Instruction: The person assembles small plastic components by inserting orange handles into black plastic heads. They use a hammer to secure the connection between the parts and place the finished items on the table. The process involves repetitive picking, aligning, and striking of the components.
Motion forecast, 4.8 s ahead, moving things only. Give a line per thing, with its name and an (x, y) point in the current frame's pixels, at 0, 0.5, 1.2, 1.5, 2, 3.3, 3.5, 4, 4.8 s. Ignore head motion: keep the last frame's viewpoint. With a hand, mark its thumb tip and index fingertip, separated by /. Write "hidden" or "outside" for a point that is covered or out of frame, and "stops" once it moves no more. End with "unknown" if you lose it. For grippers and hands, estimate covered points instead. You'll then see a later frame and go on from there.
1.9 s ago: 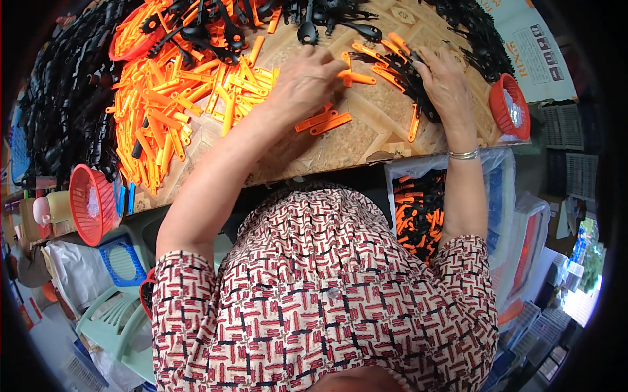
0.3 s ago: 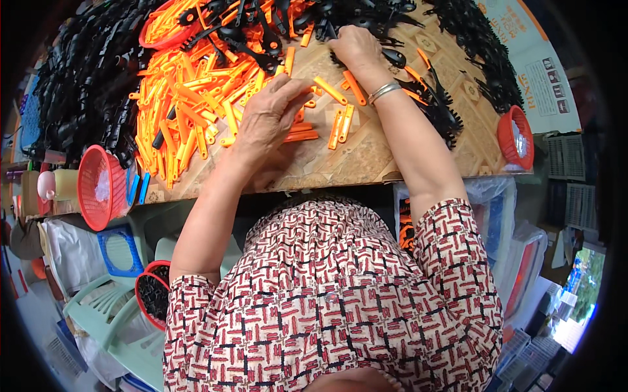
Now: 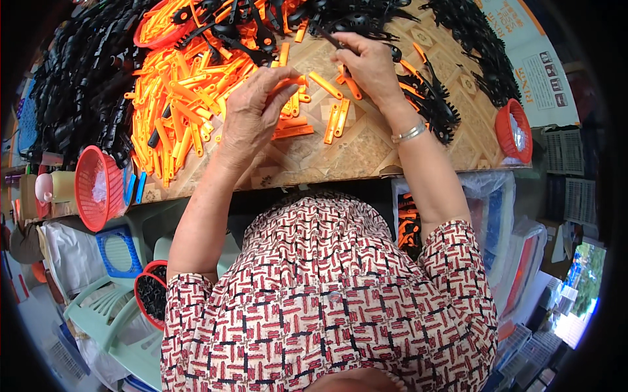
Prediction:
black plastic utensil head: (343, 47) (335, 111) (331, 129) (333, 127) (428, 78) (438, 83) stops
orange plastic handle: (285, 83) (293, 83) (296, 117) (302, 123) (408, 55) (421, 58) stops
left hand: (292, 88)/(295, 72) (285, 97)/(292, 81) (291, 121)/(298, 109) (296, 122)/(302, 104) (254, 115)/(260, 97) (303, 86)/(300, 80) (302, 87)/(299, 81) (281, 72)/(282, 64) (285, 69)/(279, 59)
right hand: (334, 45)/(330, 44) (324, 101)/(313, 98) (319, 126)/(314, 128) (329, 129)/(325, 120) (429, 78)/(432, 61) (331, 77)/(334, 63) (328, 82)/(329, 68) (283, 45)/(282, 47) (317, 29)/(316, 42)

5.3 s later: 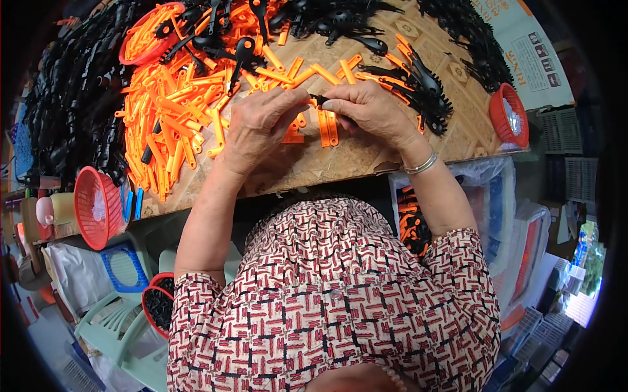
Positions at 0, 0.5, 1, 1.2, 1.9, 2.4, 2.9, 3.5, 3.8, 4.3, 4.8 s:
black plastic utensil head: (336, 109) (337, 125) (357, 122) (405, 102) (425, 118) stops
orange plastic handle: (302, 101) (309, 121) (314, 120) (357, 99) (367, 89) (367, 89) (367, 89) (367, 89) (367, 89) hidden hidden
black pasta server head: hidden hidden hidden hidden hidden hidden hidden hidden (275, 54) (312, 59) (348, 104)
orange plastic handle: hidden hidden hidden hidden hidden hidden hidden hidden (259, 117) (288, 125) (287, 119)
black pasta server head: (241, 57) (241, 57) (241, 57) (241, 57) (241, 57) (241, 57) (241, 57) (244, 59) (256, 59) (298, 76) (298, 76)
orange plastic handle: (332, 127) (332, 127) (332, 127) (332, 127) (321, 125) (261, 130) hidden hidden hidden hidden hidden
left hand: (301, 109)/(304, 96) (303, 128)/(311, 114) (307, 128)/(314, 101) (248, 128)/(244, 107) (228, 119)/(228, 106) (255, 134)/(246, 113) (244, 118)/(236, 105) (267, 136)/(265, 130) (225, 113)/(222, 109) (277, 130)/(276, 120) (286, 125)/(285, 116)
right hand: (324, 105)/(318, 110) (325, 128)/(329, 128) (350, 126)/(347, 118) (399, 107)/(392, 92) (334, 134)/(329, 116) (286, 105)/(279, 96) (269, 93)/(268, 83) (234, 60)/(260, 52) (264, 47)/(260, 49) (309, 65)/(309, 46) (346, 109)/(339, 81)

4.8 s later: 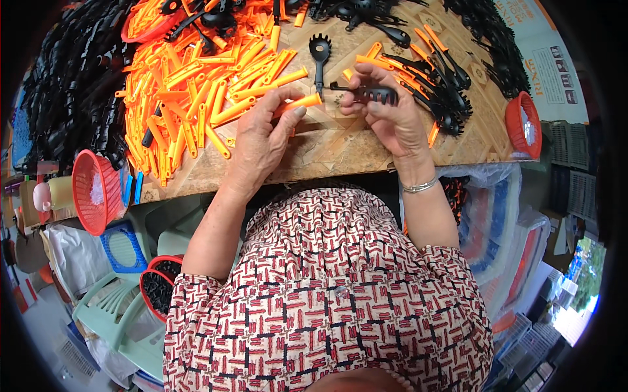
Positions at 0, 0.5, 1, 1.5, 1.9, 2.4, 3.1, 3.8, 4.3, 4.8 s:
black pasta server head: (367, 94) (349, 122) (348, 141) (353, 145) (346, 144) (427, 83) hidden hidden hidden hidden
orange plastic handle: (299, 104) (304, 115) (300, 126) (311, 130) (302, 131) (398, 65) hidden hidden hidden hidden
black plastic utensil head: hidden hidden hidden hidden hidden hidden (335, 20) (306, 39) (349, 113) (347, 121)
orange plastic handle: hidden hidden hidden hidden hidden (266, 129) (293, 94) (267, 84) (306, 101) (309, 113)
left hand: (298, 110)/(298, 100) (298, 123)/(301, 109) (288, 132)/(297, 117) (300, 136)/(309, 127) (302, 136)/(300, 126) (247, 96)/(253, 79) (296, 93)/(292, 83) (280, 90)/(280, 76) (303, 108)/(310, 95) (303, 116)/(310, 106)
right hand: (365, 99)/(359, 69) (346, 134)/(338, 96) (341, 136)/(329, 125) (347, 143)/(335, 131) (337, 148)/(329, 136) (414, 91)/(414, 74) (333, 19)/(330, 16) (297, 43)/(307, 49) (335, 107)/(331, 122) (333, 119)/(330, 131)

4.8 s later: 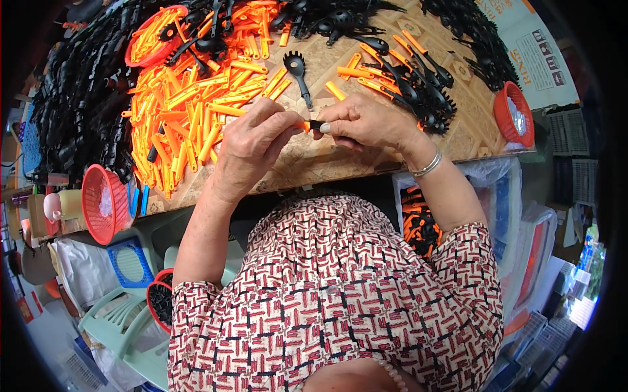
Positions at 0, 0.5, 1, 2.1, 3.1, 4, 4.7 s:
black pasta server head: (297, 73) (297, 73) (303, 77) (330, 126) (328, 120) (332, 129) (321, 154)
black plastic utensil head: (334, 130) (340, 134) (399, 61) hidden hidden hidden hidden
orange plastic handle: (296, 125) (304, 132) (364, 48) hidden hidden hidden hidden
orange plastic handle: hidden hidden hidden (278, 96) (267, 125) (267, 125) hidden
orange plastic handle: hidden hidden hidden hidden hidden (265, 93) (287, 141)
left hand: (291, 129)/(296, 118) (308, 139)/(308, 127) (297, 91)/(313, 80) (280, 90)/(280, 66) (284, 86)/(283, 77) (270, 93)/(275, 87) (285, 144)/(293, 131)
right hand: (320, 130)/(318, 142) (343, 135)/(337, 134) (374, 66)/(368, 45) (323, 121)/(312, 123) (322, 118)/(312, 114) (321, 119)/(310, 125) (305, 148)/(300, 159)

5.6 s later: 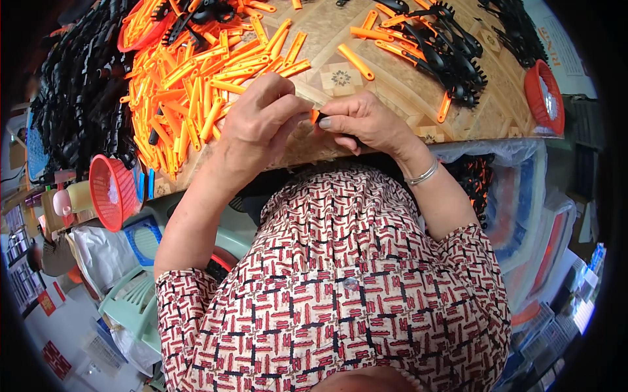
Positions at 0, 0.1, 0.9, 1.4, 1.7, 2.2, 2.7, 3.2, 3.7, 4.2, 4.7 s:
black pasta server head: (341, 129) (339, 128) (378, 89) (382, 89) (382, 89) (382, 89) (382, 89) (382, 89) (382, 89) (382, 89) (409, 65)
orange plastic handle: (305, 114) (306, 113) (338, 77) (339, 76) (339, 76) (339, 76) (339, 76) (339, 76) (339, 76) (339, 76) (382, 41)
black pasta server head: hidden hidden hidden hidden hidden hidden hidden hidden (260, 14) (286, 41) (286, 41)
left hand: (300, 115)/(306, 103) (303, 115)/(306, 104) (235, 91)/(237, 74) (253, 75)/(262, 62) (172, 65)/(173, 47) (273, 41)/(271, 22) (157, 48)/(157, 32) outside (291, 15)/outside outside (343, 0)/outside
right hand: (320, 123)/(316, 135) (322, 129)/(319, 136) (381, 93)/(382, 75) (383, 93)/(388, 76) (383, 95)/(389, 77) (385, 94)/(390, 77) (383, 95)/(390, 77) (385, 96)/(390, 78) (384, 99)/(390, 80) (379, 99)/(385, 81) (404, 68)/(414, 69)

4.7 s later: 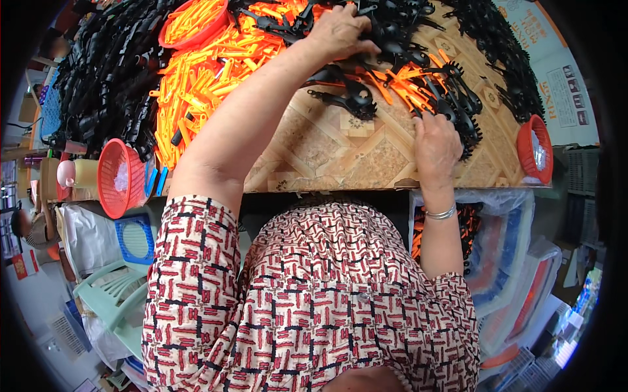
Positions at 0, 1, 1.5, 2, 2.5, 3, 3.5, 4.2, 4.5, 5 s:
black pasta server head: (422, 120) (431, 142) (430, 141) (438, 140) (446, 139) stops
orange plastic handle: (404, 96) (416, 114) (416, 112) (419, 104) (422, 96) stops
black pasta server head: (348, 105) (348, 105) (348, 105) (357, 110) (342, 132) (358, 138) (346, 141) (348, 138) (353, 139) (354, 140)
black spoon with orange handle: hidden (392, 151) (410, 126) (417, 122) (425, 118) stops
orange plastic handle: hidden hidden hidden hidden hidden (298, 79) (309, 125) (290, 113) stops
orange plastic handle: hidden hidden hidden hidden hidden hidden hidden (286, 57) (300, 61) (299, 106)
left hand: (377, 52)/(366, 27) (391, 155)/(388, 165) (422, 133)/(423, 142) (325, 111)/(328, 99) (332, 139)/(332, 135) (292, 78)/(303, 66) (311, 123)/(303, 116) (292, 54)/(281, 47) (292, 66)/(283, 64) (277, 85)/(272, 77)
right hand: (416, 121)/(424, 123) (427, 146)/(435, 136) (421, 146)/(427, 130) (405, 128)/(412, 111) (361, 139)/(365, 121) (364, 146)/(359, 131) (348, 140)/(338, 136) (357, 143)/(350, 134) stops

